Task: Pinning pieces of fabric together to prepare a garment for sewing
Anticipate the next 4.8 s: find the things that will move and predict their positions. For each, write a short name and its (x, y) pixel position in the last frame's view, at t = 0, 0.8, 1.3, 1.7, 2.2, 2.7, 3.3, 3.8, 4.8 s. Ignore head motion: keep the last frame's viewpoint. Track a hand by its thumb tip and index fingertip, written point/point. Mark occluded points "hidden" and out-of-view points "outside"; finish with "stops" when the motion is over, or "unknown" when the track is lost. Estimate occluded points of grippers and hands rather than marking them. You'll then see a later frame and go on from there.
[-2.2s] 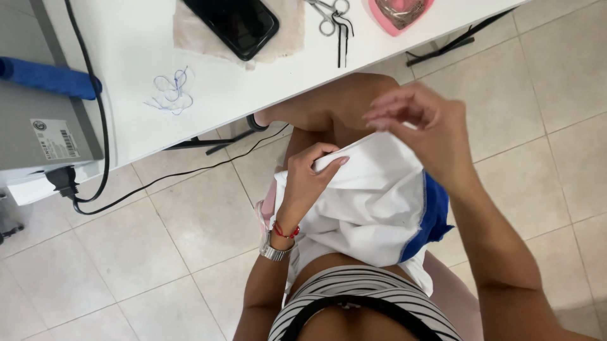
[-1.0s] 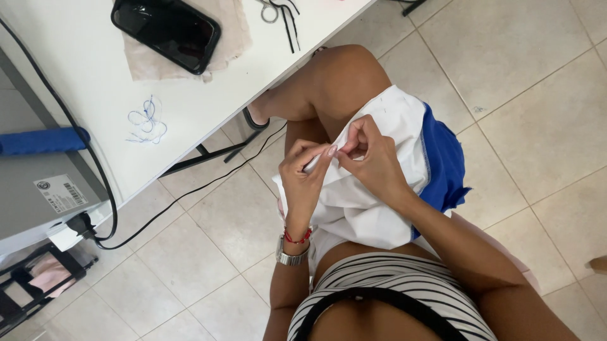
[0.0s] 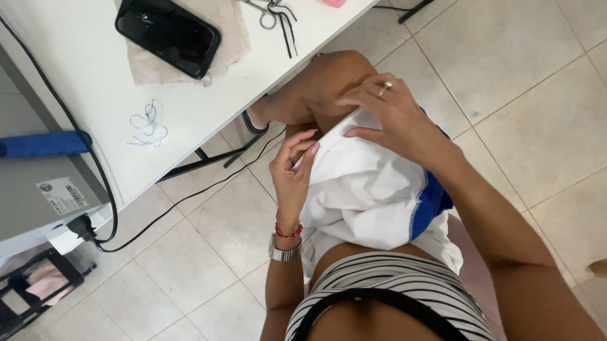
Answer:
metal sewing pin: hidden hidden hidden hidden hidden hidden hidden outside (351, 132)
left hand: (316, 146)/(312, 131) (345, 121)/(338, 118) (352, 124)/(345, 118) (351, 124)/(347, 116) (347, 119)/(346, 117) (341, 116)/(343, 117) (342, 115)/(342, 116) (340, 115)/(342, 116) (345, 119)/(347, 117)
right hand: (342, 135)/(340, 108) (358, 114)/(359, 101) (356, 119)/(356, 107) (356, 120)/(357, 114) (352, 78)/(356, 75) outside outside outside (354, 139)/(368, 124)

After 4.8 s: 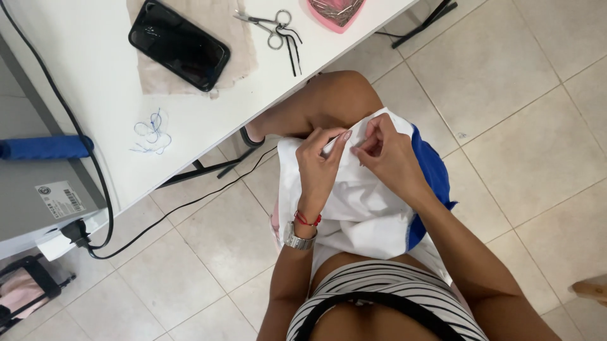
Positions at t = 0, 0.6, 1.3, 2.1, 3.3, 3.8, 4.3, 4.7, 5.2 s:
white and blue fabric garment: (365, 194) (365, 194) (366, 192) (363, 194) (362, 194) (362, 195) (354, 200) (343, 205) (341, 202)
left hand: (348, 133)/(350, 131) (348, 137)/(349, 134) (342, 139)/(338, 123) (340, 142)/(332, 128) (342, 144)/(331, 132) (345, 146)/(335, 136) (349, 150)/(349, 141) (343, 153)/(344, 141) (314, 159)/(302, 158)
right hand: (355, 153)/(369, 139) (348, 147)/(367, 144) (352, 145)/(376, 154) (352, 157)/(359, 148) (353, 155)/(360, 148) (356, 151)/(363, 145) (349, 158)/(351, 130) (350, 156)/(356, 141) (355, 135)/(365, 128)

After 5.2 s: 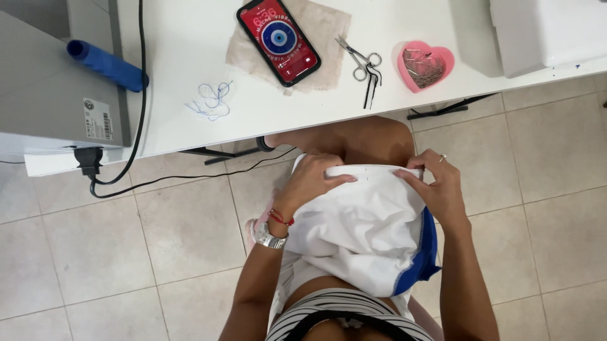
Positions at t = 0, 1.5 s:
white and blue fabric garment: (360, 227) (343, 272)
left hand: (353, 180)/(340, 175) (233, 206)/(239, 197)
right hand: (395, 174)/(407, 172) (394, 294)/(408, 289)

